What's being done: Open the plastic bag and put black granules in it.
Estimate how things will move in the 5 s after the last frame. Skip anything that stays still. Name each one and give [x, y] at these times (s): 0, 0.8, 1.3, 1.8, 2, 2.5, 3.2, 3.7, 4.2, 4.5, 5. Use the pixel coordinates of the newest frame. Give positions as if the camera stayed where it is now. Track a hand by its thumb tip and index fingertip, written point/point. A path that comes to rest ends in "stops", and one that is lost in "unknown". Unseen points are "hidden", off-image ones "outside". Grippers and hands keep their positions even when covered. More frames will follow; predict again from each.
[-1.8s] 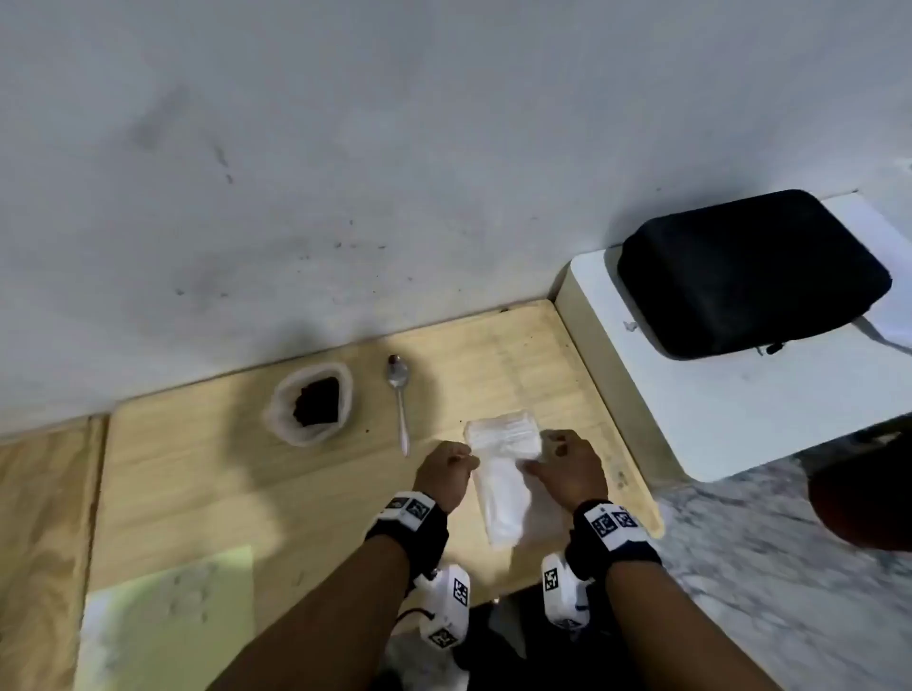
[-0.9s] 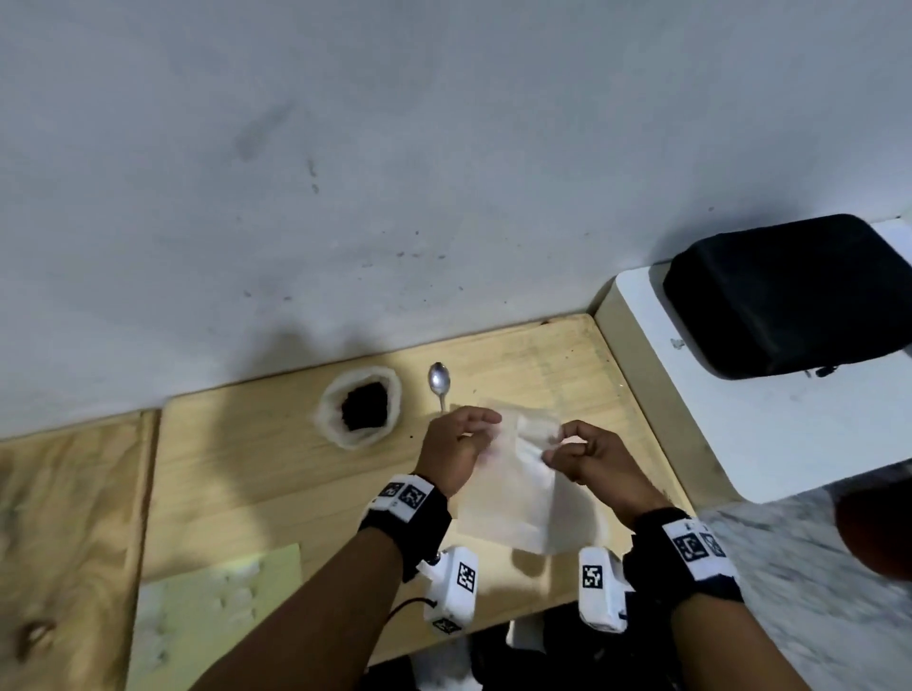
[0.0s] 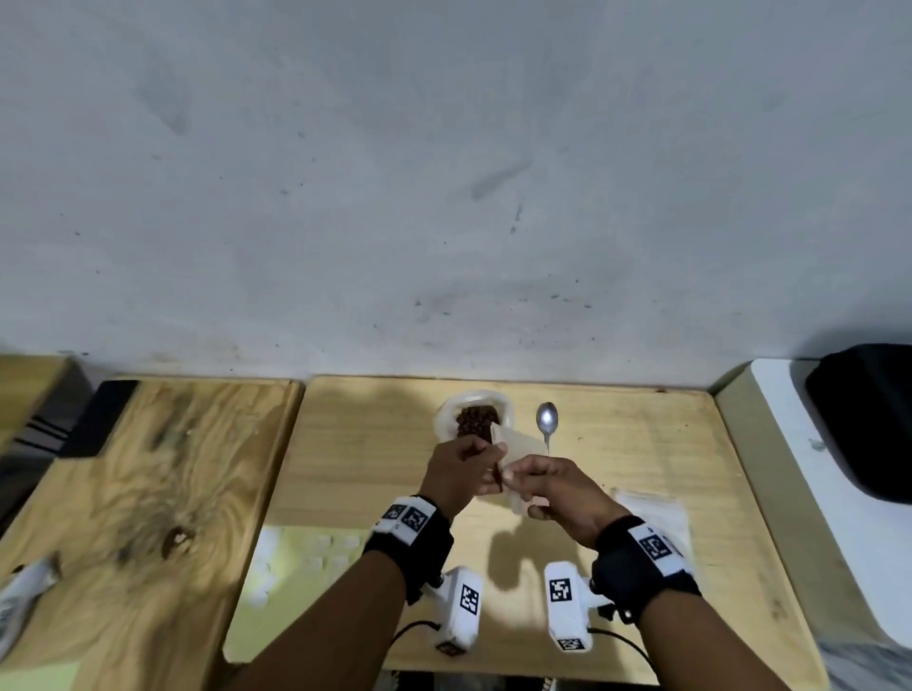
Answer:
clear plastic zip bag: [519, 463] [506, 453] [515, 471] [488, 471] [482, 461] [479, 462] [465, 478] [445, 490] [449, 471] stops
metal spoon: [547, 433] [547, 433] [547, 433] [547, 433] [546, 443] [538, 440] [557, 432] [514, 416] [517, 422] [509, 435] [524, 425]
left hand: [504, 450]/[495, 465] [540, 487]/[501, 426] [530, 512]/[509, 422] [504, 493]/[482, 442] [496, 480]/[475, 432] [495, 477]/[474, 431] [482, 495]/[462, 452] [466, 468]/[439, 435] [468, 447]/[458, 434] [470, 454]/[455, 432] [468, 460]/[447, 429]
right hand: [502, 477]/[508, 477] [535, 454]/[542, 450] [525, 467]/[515, 453] [549, 462]/[553, 473] [548, 468]/[557, 472] [540, 469]/[544, 473] [578, 430]/[582, 435] [522, 419]/[534, 429] [527, 422]/[539, 430] [512, 436]/[525, 443] [536, 428]/[545, 428]

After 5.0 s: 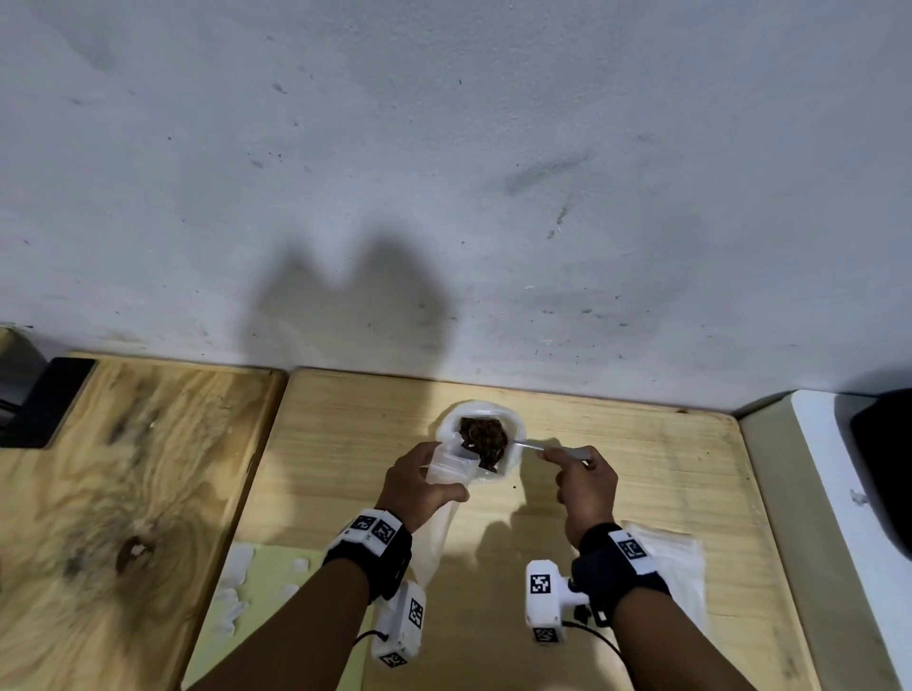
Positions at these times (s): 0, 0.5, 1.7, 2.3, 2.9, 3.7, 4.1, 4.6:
metal spoon: [532, 447] [528, 466] [510, 453] [531, 448] [509, 461] [513, 453] [520, 451] [536, 466]
left hand: [469, 494]/[446, 448] [468, 515]/[445, 460] [470, 499]/[446, 447] [466, 498]/[444, 450] [474, 509]/[449, 460] [468, 495]/[443, 448] [469, 497]/[443, 447] [473, 508]/[448, 455]
right hand: [547, 456]/[557, 456] [539, 462]/[572, 478] [521, 468]/[524, 474] [550, 461]/[568, 467] [523, 461]/[552, 472] [519, 459]/[539, 471] [539, 466]/[568, 473] [556, 472]/[588, 484]

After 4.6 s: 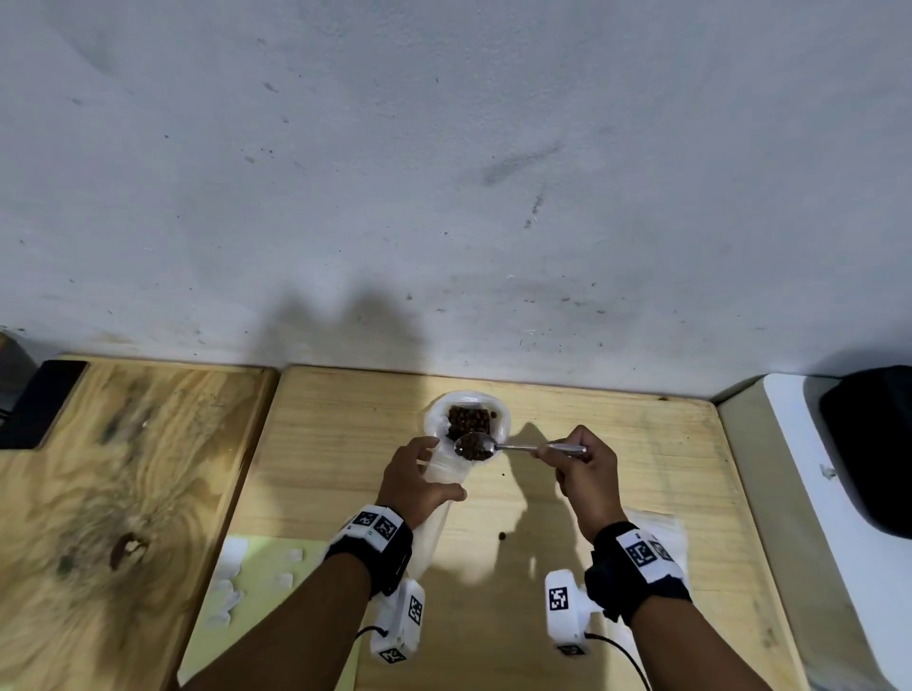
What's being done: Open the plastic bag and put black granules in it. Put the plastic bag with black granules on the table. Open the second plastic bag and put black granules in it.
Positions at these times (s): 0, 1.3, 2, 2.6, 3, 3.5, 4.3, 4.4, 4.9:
clear plastic zip bag: [437, 504] [449, 494] [473, 498] [477, 496] [467, 513] [437, 604] [451, 598] stops
clear plastic zip bag: [667, 547] [667, 547] [667, 547] [667, 547] [667, 547] [667, 547] [667, 547] [667, 547] [652, 583]
left hand: [463, 492]/[438, 443] [478, 487]/[453, 426] [469, 435]/[463, 443] [454, 426]/[463, 438] [432, 444]/[430, 440] [407, 582]/[417, 557] [536, 554]/[533, 554] [570, 560]/[569, 563] [642, 559]/[626, 550]
right hand: [542, 454]/[572, 463] [529, 444]/[517, 420] [491, 442]/[503, 447] [506, 434]/[537, 450] [484, 496]/[498, 492] [475, 596]/[461, 581] [591, 574]/[594, 566] [634, 578]/[638, 567] [666, 584]/[683, 571]

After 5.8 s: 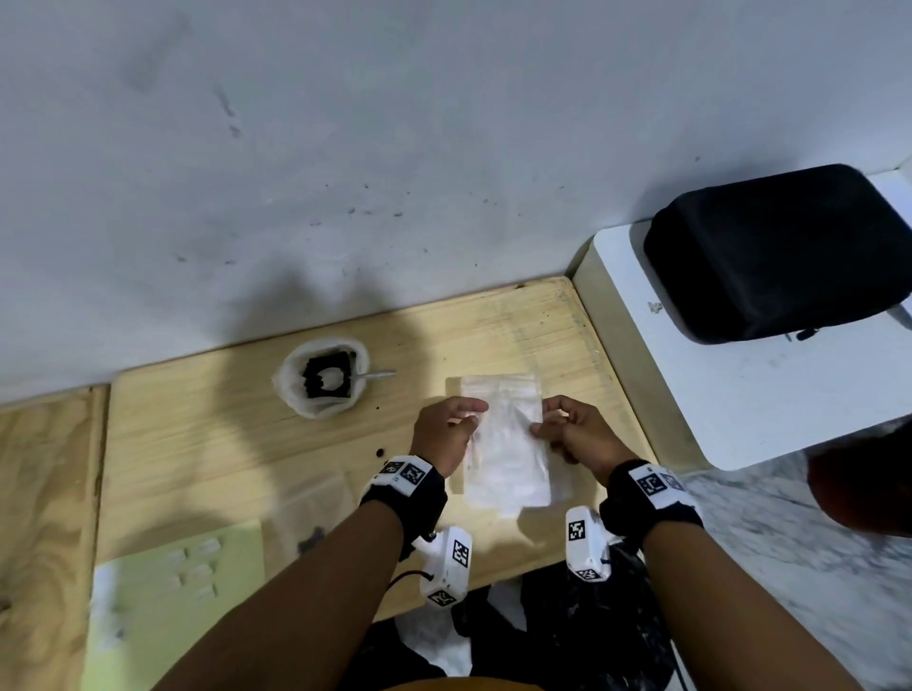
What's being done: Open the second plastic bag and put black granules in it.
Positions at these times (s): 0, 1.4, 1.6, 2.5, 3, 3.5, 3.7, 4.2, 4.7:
clear plastic zip bag: [504, 442] [305, 493] [307, 488] [291, 474] [255, 469] [248, 429] stops
metal spoon: [358, 376] [358, 376] [358, 376] [358, 376] [357, 378] [365, 367] [366, 347] [374, 358] [372, 366]
left hand: [474, 419]/[487, 409] [327, 444]/[325, 475] [343, 444]/[322, 473] [371, 482]/[339, 406] [329, 434]/[300, 406] [319, 408]/[309, 395] [315, 404]/[304, 394] [315, 407]/[294, 388] [314, 409]/[293, 390]
right hand: [534, 432]/[541, 418] [359, 441]/[366, 448] [371, 427]/[378, 430] [333, 458]/[345, 444] [372, 374]/[377, 365] [370, 365]/[375, 369] [368, 345]/[376, 350] [377, 356]/[385, 366] [375, 358]/[382, 364]

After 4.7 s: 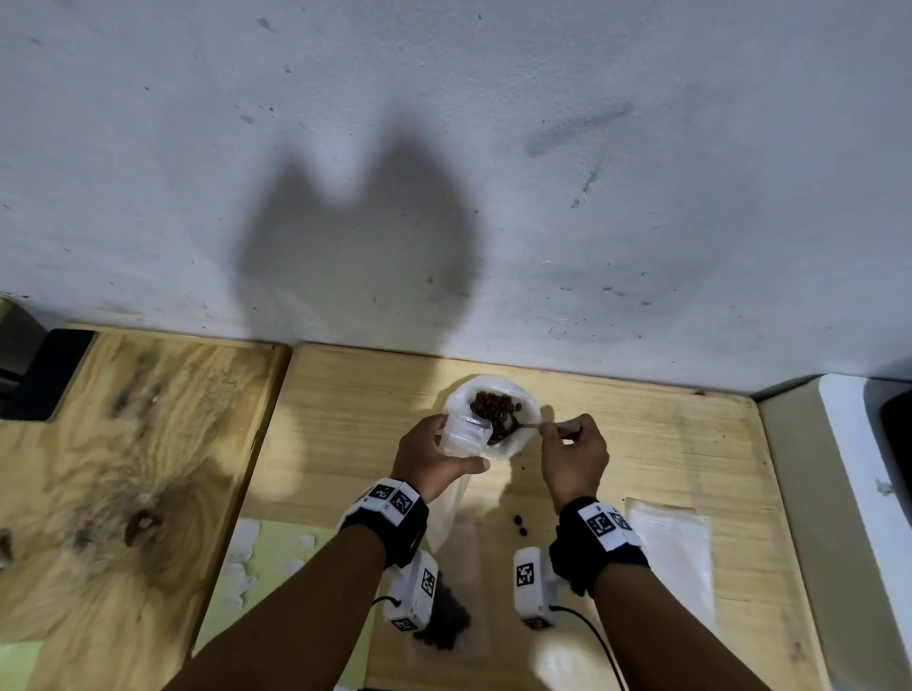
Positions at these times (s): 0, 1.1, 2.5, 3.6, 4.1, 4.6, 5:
left hand: [490, 462]/[459, 425] [488, 481]/[451, 423] [491, 476]/[454, 421] [488, 477]/[449, 420] [491, 483]/[456, 427] [498, 483]/[467, 428] [490, 478]/[452, 420]
right hand: [550, 425]/[557, 435] [555, 427]/[577, 443] [541, 434]/[567, 447] [567, 421]/[583, 436] [544, 430]/[558, 445] [524, 450]/[539, 460] [560, 436]/[580, 447]

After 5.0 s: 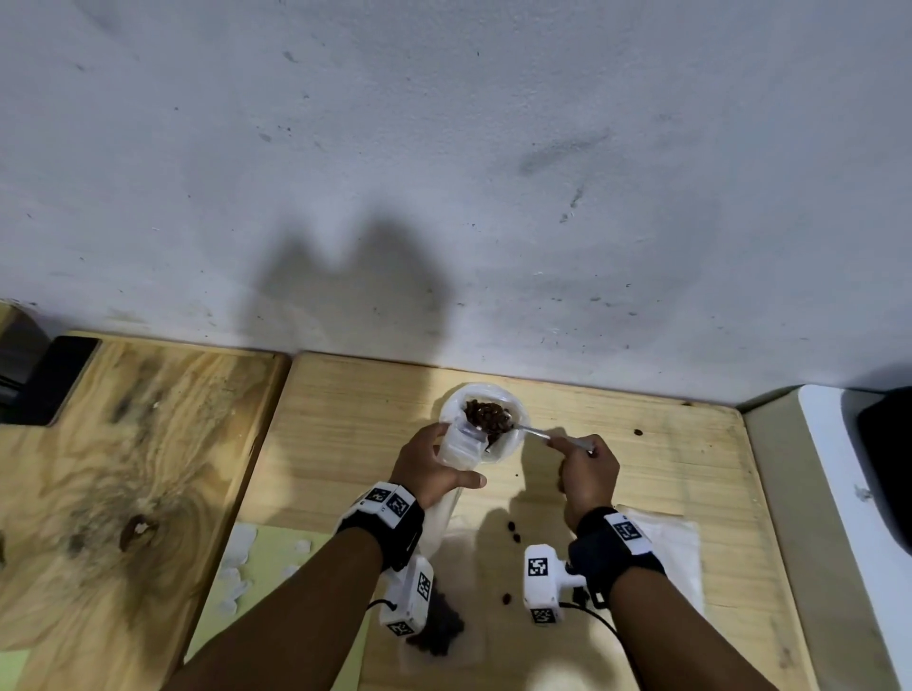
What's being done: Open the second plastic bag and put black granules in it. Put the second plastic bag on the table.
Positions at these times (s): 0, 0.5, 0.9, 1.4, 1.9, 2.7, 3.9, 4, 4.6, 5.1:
clear plastic zip bag: [452, 482] [453, 483] [449, 484] [444, 495] [482, 494] [490, 492] [432, 596] [434, 596] [427, 575] [427, 575]
metal spoon: [536, 433] [516, 423] [542, 424] [515, 442] stops
left hand: [484, 481]/[448, 426] [486, 482]/[449, 426] [488, 488]/[451, 431] [481, 489]/[453, 440] [479, 447]/[470, 453] [477, 437]/[481, 448] [408, 588]/[411, 565] [413, 583]/[407, 558] [585, 563]/[584, 561] [653, 572]/[637, 561]
right hand: [552, 442]/[572, 452] [531, 424]/[552, 434] [566, 422]/[564, 431] [558, 448]/[570, 431] [517, 460]/[528, 457] [516, 446]/[521, 453] [470, 611]/[455, 595] [467, 612]/[456, 592] [657, 585]/[659, 564] [684, 592]/[700, 586]

